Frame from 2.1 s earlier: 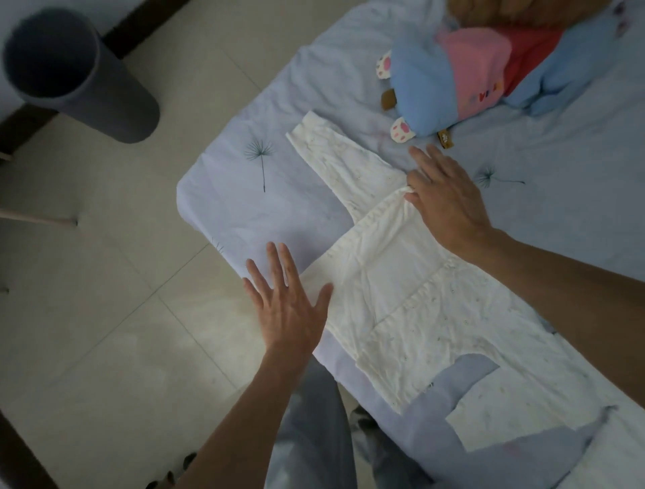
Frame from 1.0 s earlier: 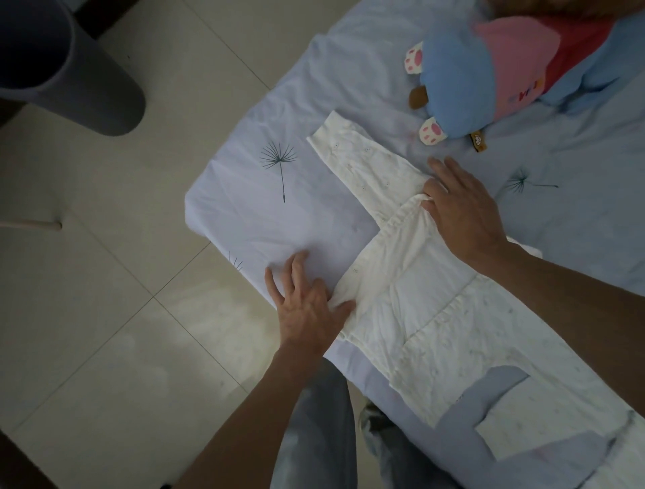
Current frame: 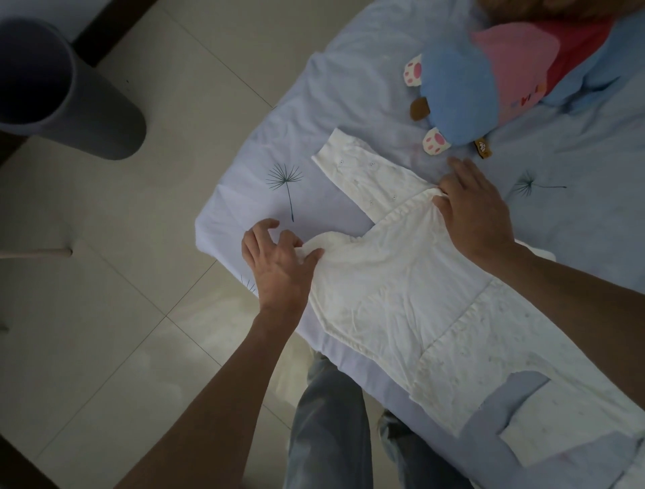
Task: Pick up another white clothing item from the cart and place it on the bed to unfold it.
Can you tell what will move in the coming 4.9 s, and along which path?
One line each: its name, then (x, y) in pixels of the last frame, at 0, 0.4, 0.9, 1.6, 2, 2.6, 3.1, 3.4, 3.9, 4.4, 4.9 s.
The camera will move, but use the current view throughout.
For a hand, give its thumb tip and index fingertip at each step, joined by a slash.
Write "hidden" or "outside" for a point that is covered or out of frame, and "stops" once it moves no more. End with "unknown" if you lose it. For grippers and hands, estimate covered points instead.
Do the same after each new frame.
white long-sleeved baby shirt: (435, 297) (437, 299) (436, 297) (429, 296) (429, 296) (429, 296) (429, 296) (423, 295) (419, 289) (422, 288) (435, 290)
left hand: (317, 252)/(295, 250) (314, 246)/(292, 242) (299, 231)/(269, 209) (358, 212)/(325, 166) (435, 231)/(433, 170) (467, 245)/(530, 209) (459, 287)/(539, 293) (456, 301)/(537, 291) (465, 301)/(530, 282) (482, 295)/(545, 283) (518, 318)/(582, 297)
right hand: (443, 196)/(448, 194) (442, 195)/(447, 193) (432, 184)/(438, 165) (516, 229)/(539, 202) (560, 305)/(586, 287) (501, 323)/(552, 331) (440, 348)/(490, 390) (423, 331)/(469, 378) (428, 337)/(462, 376) (430, 347)/(467, 381) (454, 383)/(480, 389)

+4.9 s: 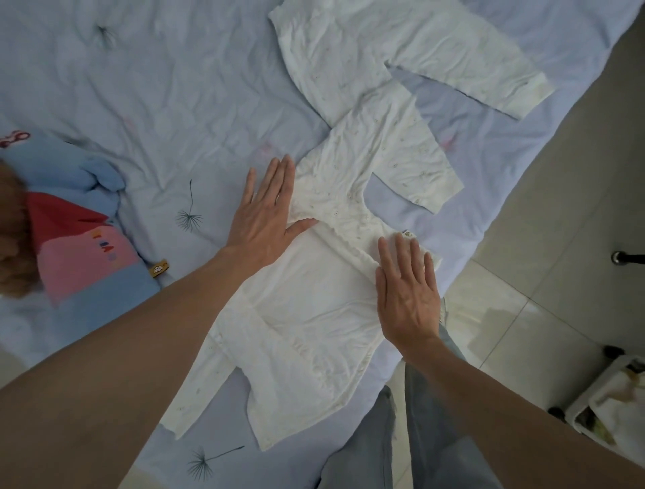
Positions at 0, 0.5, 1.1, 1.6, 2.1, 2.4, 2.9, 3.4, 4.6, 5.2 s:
white long-sleeved baby shirt: (304, 280) (306, 281) (311, 274) (336, 259) (344, 259) (344, 259) (344, 259) (344, 259) (331, 261) (334, 265)
left hand: (315, 216)/(286, 162) (310, 214)/(292, 167) (316, 181)/(303, 143) (317, 158)/(299, 125) (316, 157)/(285, 123) (316, 155)/(271, 123) (270, 209)/(211, 186) (261, 342)/(209, 341) (276, 408)/(254, 413) (257, 417)/(262, 427)
right hand: (386, 269)/(391, 239) (380, 274)/(387, 248) (410, 234)/(417, 205) (421, 181)/(419, 155) (419, 143)/(407, 115) (375, 132)/(366, 91) (302, 179)/(282, 130) (252, 276)/(213, 245) (220, 304)/(193, 301) (217, 299)/(206, 297)

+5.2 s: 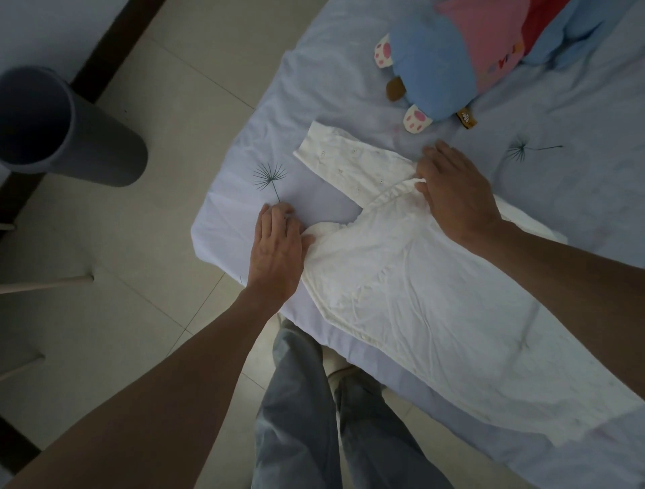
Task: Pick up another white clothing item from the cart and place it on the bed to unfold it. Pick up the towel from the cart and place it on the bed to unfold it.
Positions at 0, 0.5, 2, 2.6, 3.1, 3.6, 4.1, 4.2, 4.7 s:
white long-sleeved baby shirt: (453, 300) (457, 290) (462, 322) (462, 322) (462, 322) (462, 322) hidden hidden hidden
left hand: (305, 227)/(292, 231) (290, 223)/(285, 225) (351, 207)/(345, 158) (462, 193)/(518, 120) unknown
right hand: (425, 182)/(428, 170) (426, 168)/(432, 157) (401, 185)/(442, 144) (485, 208)/(544, 205) unknown

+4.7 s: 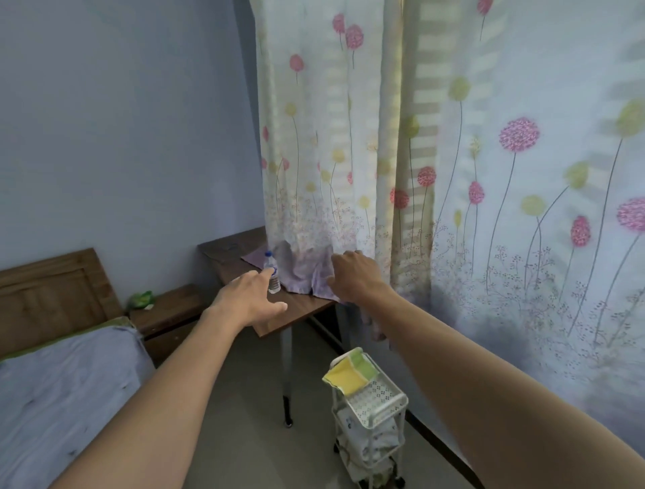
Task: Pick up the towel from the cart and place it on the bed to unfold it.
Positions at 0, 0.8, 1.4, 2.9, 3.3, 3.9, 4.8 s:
folded yellow and green towel: (350, 373) (350, 373) (350, 373) (350, 374) (350, 378) (350, 379) (326, 344)
left hand: (287, 303)/(273, 264) (345, 290)/(331, 264) (331, 287)/(321, 270) (352, 387)/(333, 380) (349, 392)/(334, 381) (348, 392)/(333, 381) (317, 364)/(306, 345)
right hand: (337, 275)/(337, 265) (385, 263)/(390, 258) (363, 271)/(366, 268) (374, 371)/(358, 359) (370, 375)/(359, 366) (369, 378)/(359, 369) (348, 342)/(339, 333)

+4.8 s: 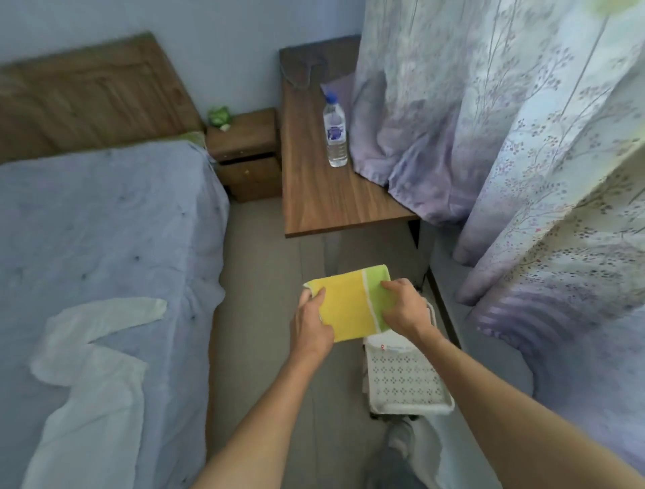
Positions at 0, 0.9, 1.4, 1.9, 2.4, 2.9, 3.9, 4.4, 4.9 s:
folded yellow and green towel: (351, 303) (71, 324) (53, 252) (44, 209) outside (11, 153) (35, 167) (45, 197) (65, 218)
left hand: (321, 331)/(322, 290) (13, 374)/(4, 294) (7, 294)/outside (24, 250)/outside outside (6, 182)/outside (31, 185)/(11, 185) (38, 216)/(28, 214) (71, 239)/(55, 238)
right hand: (389, 315)/(386, 287) (161, 321)/(145, 282) (123, 258)/(114, 226) (102, 202)/(90, 170) (45, 152)/(30, 124) (49, 143)/(33, 123) (64, 157)/(50, 149) (72, 188)/(63, 179) (90, 205)/(77, 202)

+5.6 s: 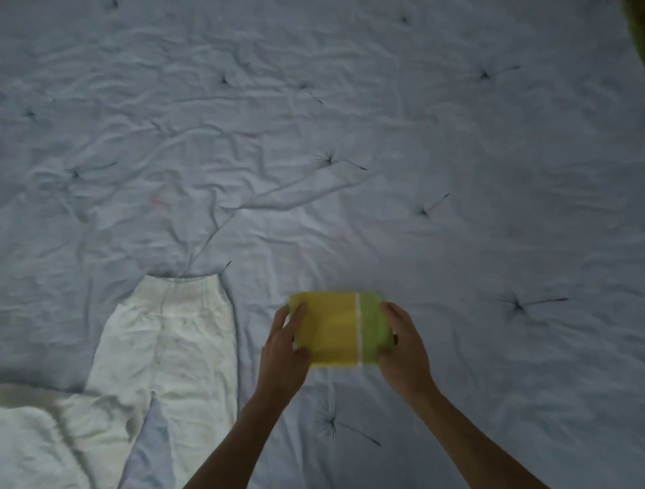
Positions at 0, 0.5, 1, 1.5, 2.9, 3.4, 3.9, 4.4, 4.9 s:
left hand: (301, 356)/(305, 307) (308, 341)/(304, 300) (311, 341)/(308, 298) (312, 341)/(306, 298) (279, 376)/(289, 376) (335, 460)/(308, 408) (322, 431)/(307, 388) (315, 364)/(304, 335) (312, 349)/(305, 327)
right hand: (384, 352)/(383, 307) (363, 325)/(373, 300) (367, 336)/(372, 298) (367, 339)/(370, 298) (393, 377)/(389, 371) (365, 456)/(379, 405) (367, 430)/(376, 389) (370, 365)/(379, 337) (371, 342)/(378, 317)

